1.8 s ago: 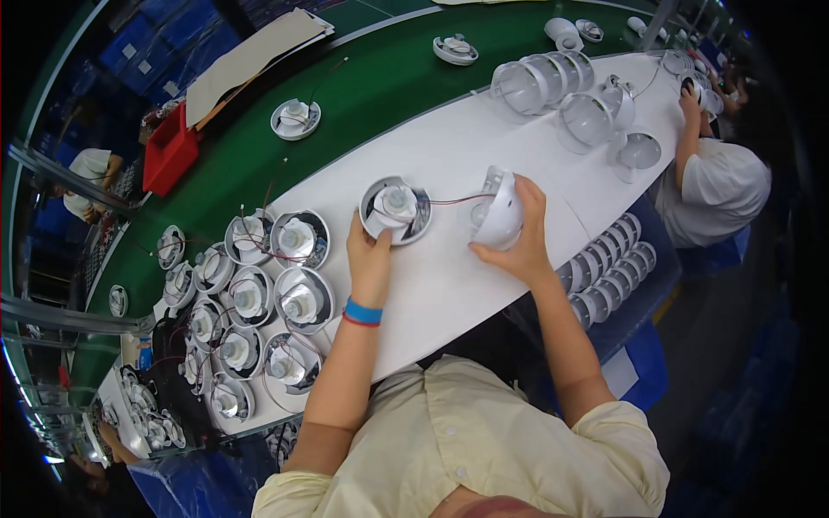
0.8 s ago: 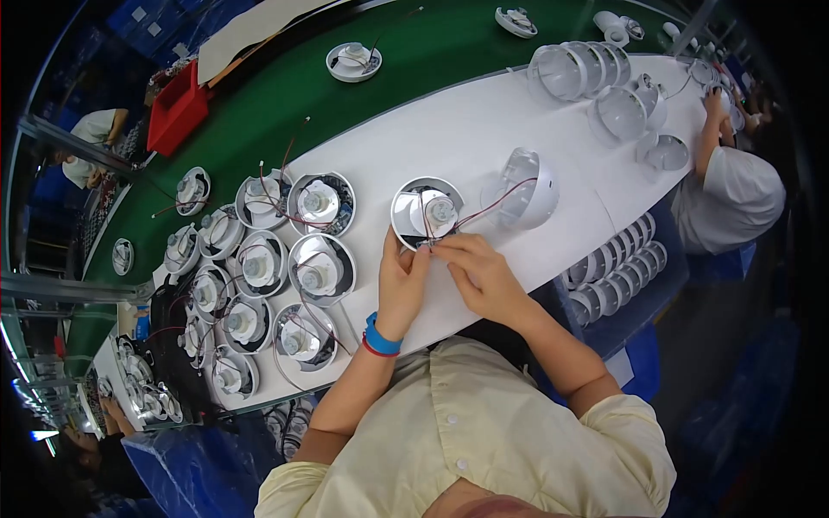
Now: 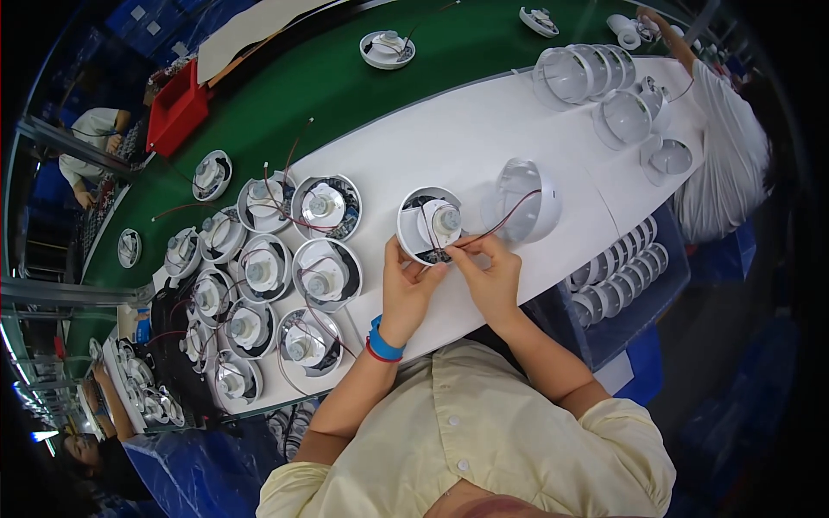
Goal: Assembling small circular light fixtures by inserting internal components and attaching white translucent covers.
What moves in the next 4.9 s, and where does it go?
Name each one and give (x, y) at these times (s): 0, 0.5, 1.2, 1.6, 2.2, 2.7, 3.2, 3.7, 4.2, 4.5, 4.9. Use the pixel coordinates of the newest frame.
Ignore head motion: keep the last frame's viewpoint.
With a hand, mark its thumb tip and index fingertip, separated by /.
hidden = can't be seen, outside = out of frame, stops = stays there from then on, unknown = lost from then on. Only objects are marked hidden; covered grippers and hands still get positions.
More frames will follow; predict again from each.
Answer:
round lamp base with reflector and wires: (431, 225) (431, 225) (430, 224) (407, 207) (442, 224) (426, 240) (419, 55) (459, 32) stops
white dome lamp cover: (526, 201) (526, 201) (526, 201) (481, 190) (473, 223) (444, 237) (425, 61) (466, 38) stops
round lamp base with reflector and wires: (212, 175) (212, 175) (212, 175) (212, 175) (212, 175) (212, 175) (212, 175) (312, 91) (420, 225) (425, 240) (423, 233)
white dome lamp cover: (623, 118) (623, 118) (623, 118) (623, 118) (623, 118) (623, 118) (623, 118) (623, 118) (623, 118) (623, 118) (595, 150)
left hand: (443, 265)/(413, 228) (443, 265)/(414, 229) (426, 251)/(412, 220) (418, 231)/(391, 202) (459, 258)/(442, 204) (385, 218)/(431, 206) (423, 234)/(429, 218) (430, 244)/(439, 232) (380, 229)/(346, 191) (452, 241)/(434, 195) (460, 225)/(458, 211)
right hand: (453, 250)/(459, 246) (452, 254)/(460, 249) (522, 267)/(535, 216) (464, 216)/(494, 147) (461, 252)/(495, 180) (451, 240)/(453, 193) (425, 43)/(444, 52) (347, 98)/(349, 89) (431, 203)/(420, 199) (524, 166)/(514, 136) (616, 144)/(601, 118)

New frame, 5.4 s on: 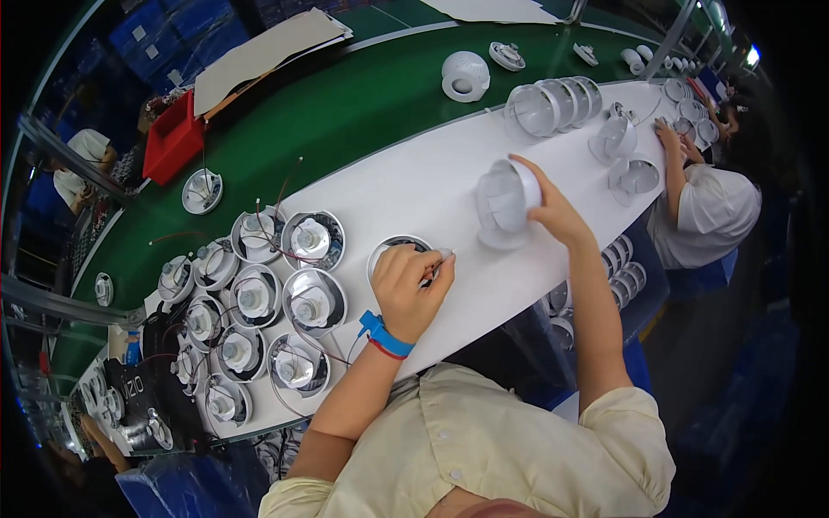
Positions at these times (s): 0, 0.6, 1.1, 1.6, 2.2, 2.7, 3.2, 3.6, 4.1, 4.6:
round lamp base with reflector and wires: (400, 262) (393, 256) (399, 257) (399, 260) (407, 266) (424, 252) (429, 266) (398, 282) (400, 186) (471, 79)
white dome lamp cover: (506, 201) (479, 291) (483, 293) (486, 300) (487, 267) (470, 278) (455, 268) (419, 281) (414, 188) (477, 84)
left hand: (446, 261)/(439, 262) (453, 264)/(447, 259) (452, 267)/(449, 261) (455, 271)/(452, 269) (384, 282)/(363, 249) (422, 279)/(397, 238) (435, 295)/(425, 244) (367, 257)/(410, 237) (378, 260)/(398, 248) (424, 284)/(424, 267)
right hand: (516, 229)/(509, 167) (512, 304)/(467, 237) (511, 304)/(468, 240) (512, 308)/(466, 246) (481, 294)/(489, 226) (456, 304)/(501, 247) (442, 295)/(480, 231) (414, 306)/(441, 239) (426, 159)/(430, 151) (365, 79)/(363, 71)

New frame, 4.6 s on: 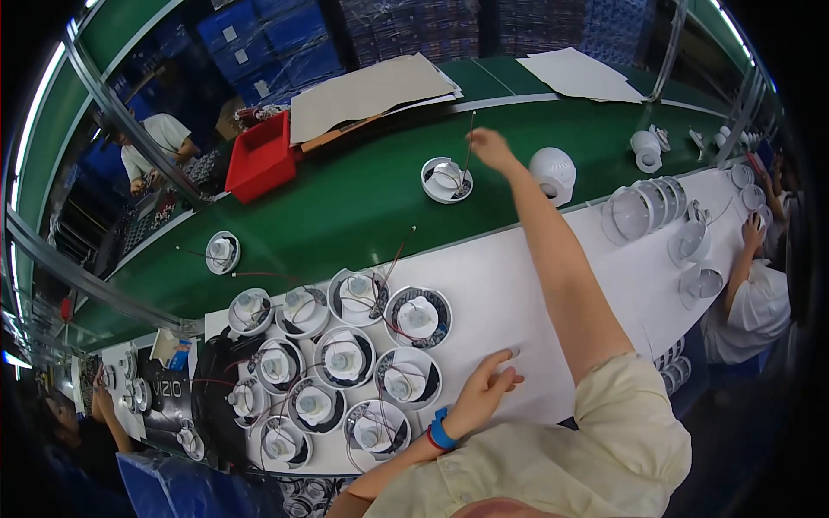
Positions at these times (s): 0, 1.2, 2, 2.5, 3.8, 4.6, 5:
round lamp base with reflector and wires: (447, 180) (496, 343) (493, 351) (495, 351) (503, 350) stops
white dome lamp cover: (627, 214) (627, 214) (627, 214) (601, 259) (557, 394) (571, 365) (563, 362)
left hand: (508, 371)/(507, 352) (483, 365)/(494, 354) (528, 367)/(545, 353) (521, 366)/(519, 367) (540, 375)/(540, 372) (469, 368)/(458, 340) (480, 374)/(469, 330)
right hand: (467, 148)/(465, 139) (513, 396)/(512, 378) (546, 371)/(544, 346) (632, 262)/(628, 228) (573, 420)/(556, 348) (561, 397)/(578, 332) (551, 398)/(582, 333)

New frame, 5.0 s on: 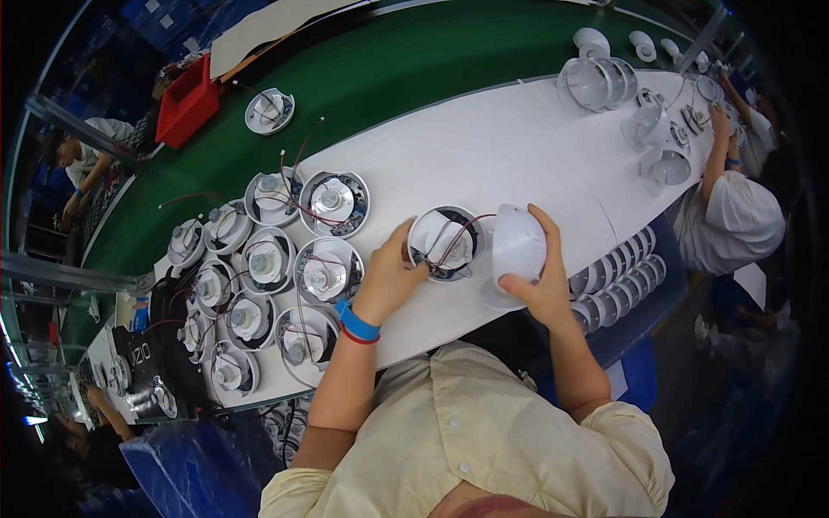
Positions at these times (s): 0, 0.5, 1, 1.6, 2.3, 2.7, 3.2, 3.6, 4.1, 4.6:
round lamp base with reflector and wires: (444, 242) (442, 224) (430, 254) (444, 210) (487, 42) stops
white dome lamp cover: (517, 249) (476, 243) (457, 255) (462, 210) (494, 47) stops
round lamp base with reflector and wires: (269, 111) (269, 111) (269, 111) (269, 111) (269, 111) (266, 50) (368, 147) (456, 233) (440, 224) (440, 222)
white dome lamp cover: (584, 84) (584, 84) (584, 84) (584, 84) (584, 84) (584, 84) (584, 84) (584, 84) (567, 99) (534, 189)
left hand: (422, 263)/(405, 215) (458, 257)/(435, 209) (388, 228)/(432, 200) (391, 215)/(418, 206) (440, 249)/(424, 216) (431, 245)/(416, 214) (375, 221)/(347, 194) (440, 230)/(428, 189) (469, 229)/(465, 222) (477, 233)/(467, 241)
right hand: (499, 282)/(530, 208) (458, 277)/(516, 214) (441, 294)/(484, 222) (460, 190)/(454, 152) (370, 45)/(369, 40) (386, 78)/(376, 72) (415, 147)/(404, 145) (485, 181)/(478, 162) (602, 102)/(594, 76) (550, 225)/(547, 151)

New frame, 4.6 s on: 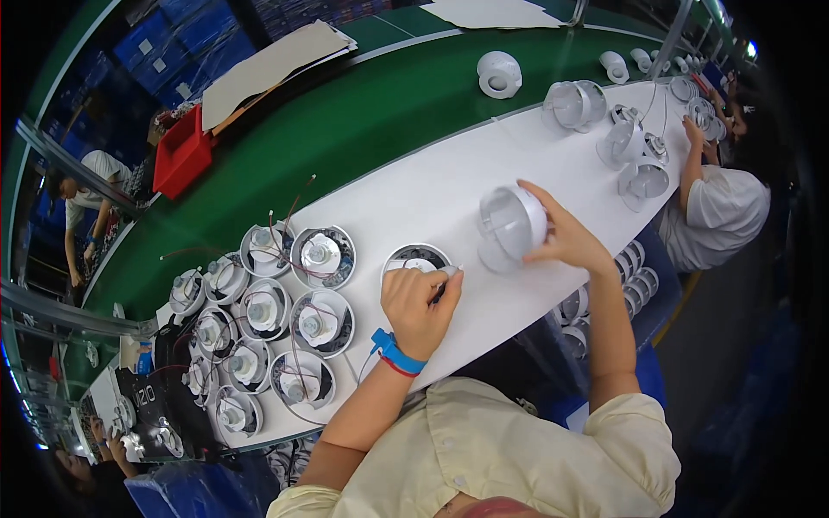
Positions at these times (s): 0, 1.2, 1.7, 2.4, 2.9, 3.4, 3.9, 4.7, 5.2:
round lamp base with reflector and wires: (417, 269) (405, 272) (404, 277) (432, 282) (420, 274) (399, 303) (387, 166) (412, 98) (412, 98)
white dome lamp cover: (510, 225) (491, 304) (481, 317) (488, 287) (452, 279) (425, 301) (396, 169) (419, 100) (419, 100)
round lamp base with reflector and wires: (323, 256) (323, 256) (323, 256) (323, 256) (323, 256) (323, 256) (323, 256) (352, 242) (409, 268)
left hand: (456, 275)/(446, 283) (460, 281)/(457, 275) (451, 289)/(447, 281) (423, 305)/(406, 261) (448, 301)/(416, 253) (371, 275)/(418, 249) (367, 272)/(391, 254) (371, 283)/(354, 259) (449, 291)/(457, 262)
right hand: (528, 258)/(520, 187) (522, 303)/(477, 255) (505, 318)/(472, 264) (486, 315)/(502, 247) (445, 312)/(491, 244) (422, 336)/(461, 263) (402, 145)/(416, 140) (380, 232)/(372, 239) (564, 106)/(575, 85)

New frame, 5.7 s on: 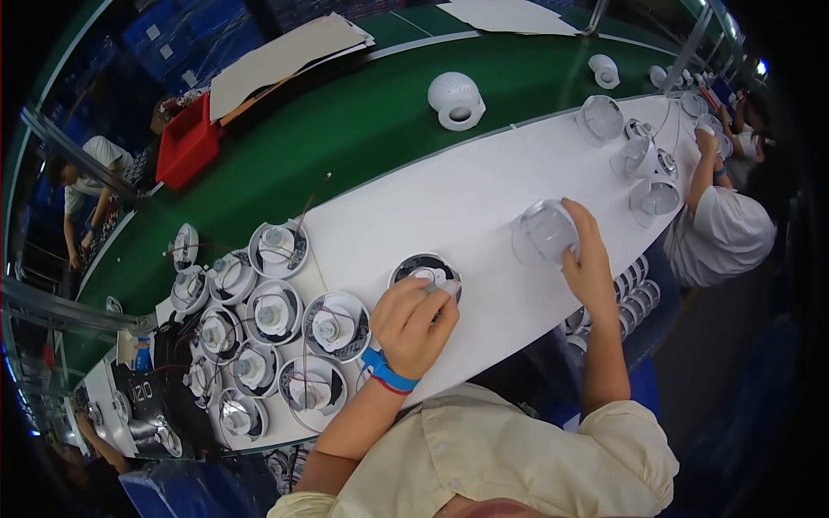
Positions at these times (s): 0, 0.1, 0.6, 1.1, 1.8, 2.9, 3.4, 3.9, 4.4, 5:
round lamp base with reflector and wires: (425, 282) (422, 284) (425, 292) (422, 289) (427, 289) (438, 285) (430, 279) (431, 270) (439, 248) (421, 241)
white dome lamp cover: (545, 233) (545, 244) (502, 263) (489, 324) (493, 327) (508, 257) (508, 257) (508, 257) (508, 257) (470, 229)
left hand: (445, 294)/(446, 289) (447, 293)/(446, 294) (449, 285)/(438, 285) (460, 292)/(456, 290) (465, 295)/(461, 293) (424, 306)/(412, 274) (416, 299)/(399, 272) (413, 283)/(403, 259) (430, 267)/(409, 230) (432, 269)/(406, 229)
right hand: (577, 250)/(570, 199) (570, 279)/(563, 216) (528, 255)/(497, 218) (513, 333)/(479, 266) (513, 332)/(477, 268) (456, 308)/(466, 299) (466, 297)/(462, 293) (454, 283)/(458, 279) (463, 298)/(468, 288) (470, 268)/(476, 189)

